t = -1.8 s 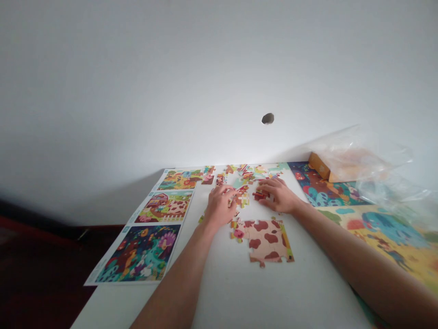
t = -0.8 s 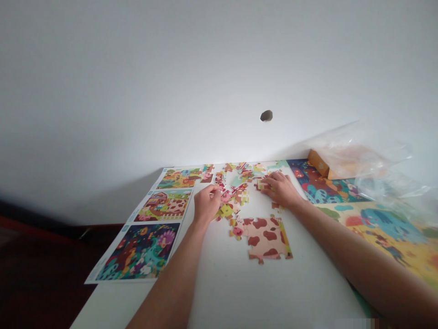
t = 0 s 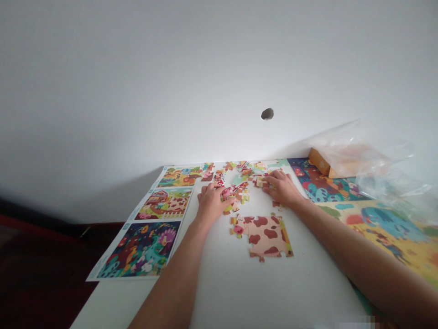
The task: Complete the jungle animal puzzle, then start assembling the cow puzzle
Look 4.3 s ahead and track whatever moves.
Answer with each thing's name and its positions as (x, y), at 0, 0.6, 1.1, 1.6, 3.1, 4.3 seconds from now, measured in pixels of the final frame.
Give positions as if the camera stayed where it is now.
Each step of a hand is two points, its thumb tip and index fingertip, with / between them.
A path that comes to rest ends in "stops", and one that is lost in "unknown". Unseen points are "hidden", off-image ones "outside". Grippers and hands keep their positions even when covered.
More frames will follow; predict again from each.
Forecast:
brown puzzle piece with white fence: (277, 203) (277, 203) (277, 203) (277, 203) (274, 191) (278, 246)
lime green puzzle piece: (227, 208) (206, 204) (203, 204) (211, 206) stops
left hand: (231, 197)/(226, 191) (241, 205)/(243, 193) (226, 196)/(233, 188) (228, 196)/(233, 194) (262, 233)/(265, 227) (257, 235)/(274, 239)
right hand: (265, 188)/(263, 181) (268, 185)/(263, 179) (268, 184)/(264, 180) (285, 176)/(276, 174) (279, 200)/(270, 194) (283, 248)/(287, 243)

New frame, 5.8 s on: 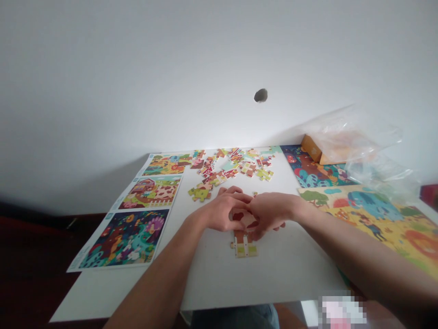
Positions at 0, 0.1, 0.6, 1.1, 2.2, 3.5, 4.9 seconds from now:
brown puzzle piece with white fence: (245, 245) (245, 245) (244, 245) (243, 246) (239, 258) stops
left hand: (243, 227)/(256, 217) (244, 230)/(256, 217) (244, 214)/(255, 216) (243, 211)/(250, 218) (249, 214)/(254, 210) (226, 187)/(230, 186) (236, 195)/(240, 192)
right hand: (256, 242)/(262, 232) (255, 243)/(260, 233) (251, 238)/(264, 232) (241, 239)/(255, 239) (271, 197)/(280, 199) (275, 187)/(273, 178) (249, 182)/(245, 174)

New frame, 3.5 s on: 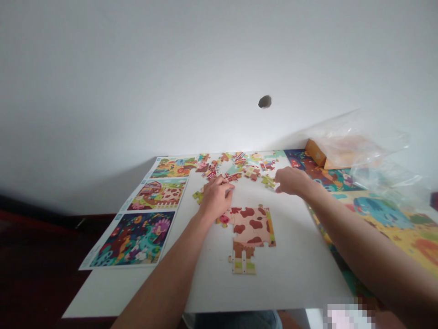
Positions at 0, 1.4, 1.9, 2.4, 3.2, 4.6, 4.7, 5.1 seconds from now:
corner puzzle piece with white fence: (251, 173) (250, 176) (255, 177) (262, 174) (286, 217) (287, 214) stops
lime green puzzle piece: (200, 196) (200, 196) (200, 196) (200, 196) (200, 196) (222, 181) (220, 182) (217, 180)
left hand: (230, 191)/(235, 189) (240, 198)/(244, 196) (252, 222)/(255, 205) (227, 184)/(234, 182) (221, 188)/(228, 185) (221, 185)/(225, 186) (218, 184)/(224, 183) (214, 185)/(220, 179)
right hand: (279, 191)/(277, 182) (253, 185)/(249, 177) (252, 186)/(254, 175) (263, 177)/(257, 167) (284, 208)/(272, 205) (278, 194)/(270, 184) (278, 196)/(268, 184) (277, 198)/(268, 185)

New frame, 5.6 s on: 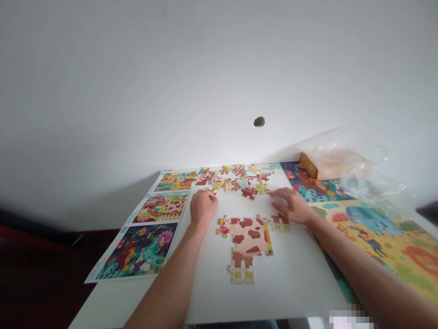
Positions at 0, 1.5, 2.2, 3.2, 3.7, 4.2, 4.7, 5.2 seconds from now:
assembled cow puzzle section: (249, 235) (249, 234) (249, 228) (245, 224) (243, 217) (244, 216) (247, 221) (247, 221)
brown puzzle piece with white fence: (242, 271) (243, 267) (245, 262) (240, 257) (241, 244) (241, 243) (245, 247) (246, 248)
corner puzzle piece with white fence: (281, 223) (281, 223) (281, 223) (279, 217) (272, 233) (274, 236) (264, 240) (264, 239)
left hand: (211, 197)/(215, 198) (247, 232)/(255, 217) (248, 226)/(253, 214) (244, 223)/(250, 214) (242, 211)/(246, 205) (243, 212)/(248, 208) (249, 214)/(253, 210) (249, 214)/(253, 210)
right hand: (274, 204)/(268, 196) (273, 212)/(271, 196) (273, 216)/(271, 198) (277, 223)/(277, 210) (273, 242)/(270, 222) (274, 250)/(271, 233) (263, 253)/(260, 234) (264, 246)/(252, 236)

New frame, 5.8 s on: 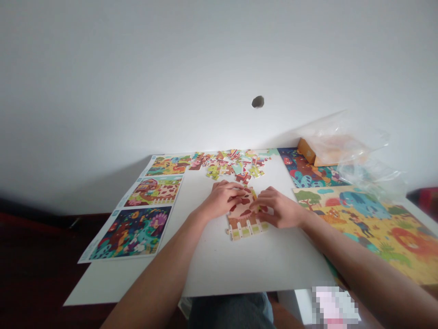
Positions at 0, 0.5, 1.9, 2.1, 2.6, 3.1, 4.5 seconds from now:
assembled cow puzzle section: (242, 206) (244, 209) (246, 217) stops
brown puzzle piece with white fence: (239, 230) (238, 236) (240, 246) stops
corner puzzle piece with white fence: (258, 224) (258, 236) (262, 246) stops
left hand: (243, 198)/(248, 195) (228, 187)/(239, 185) (244, 210)/(250, 206) (245, 211)/(250, 208) (244, 208)/(249, 206) (217, 176)/(222, 174) (220, 175)/(224, 175)
right hand: (259, 217)/(250, 212) (263, 210)/(258, 213) (267, 195)/(259, 195) (264, 201)/(260, 203) (262, 201)/(260, 202) (262, 191)/(257, 186) (263, 181)/(257, 174)

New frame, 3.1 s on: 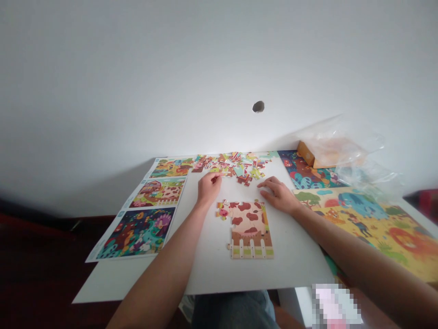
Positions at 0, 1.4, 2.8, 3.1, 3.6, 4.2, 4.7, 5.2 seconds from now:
lime green puzzle piece: (216, 171) (216, 171) (216, 171) (217, 176) (219, 176) (220, 175) (223, 179) (219, 174)
left hand: (219, 178)/(224, 176) (222, 177)/(226, 177) (225, 180)/(230, 180) (217, 179)/(221, 173) (220, 181)/(220, 173) (222, 180)/(218, 172) (227, 183)/(224, 176) (218, 180)/(218, 165)
right hand: (262, 192)/(258, 187) (263, 182)/(258, 175) (260, 183)/(253, 178) (251, 191)/(244, 182) (250, 193)/(243, 188) (253, 190)/(247, 185) (252, 192)/(247, 187) (254, 190)/(250, 184)

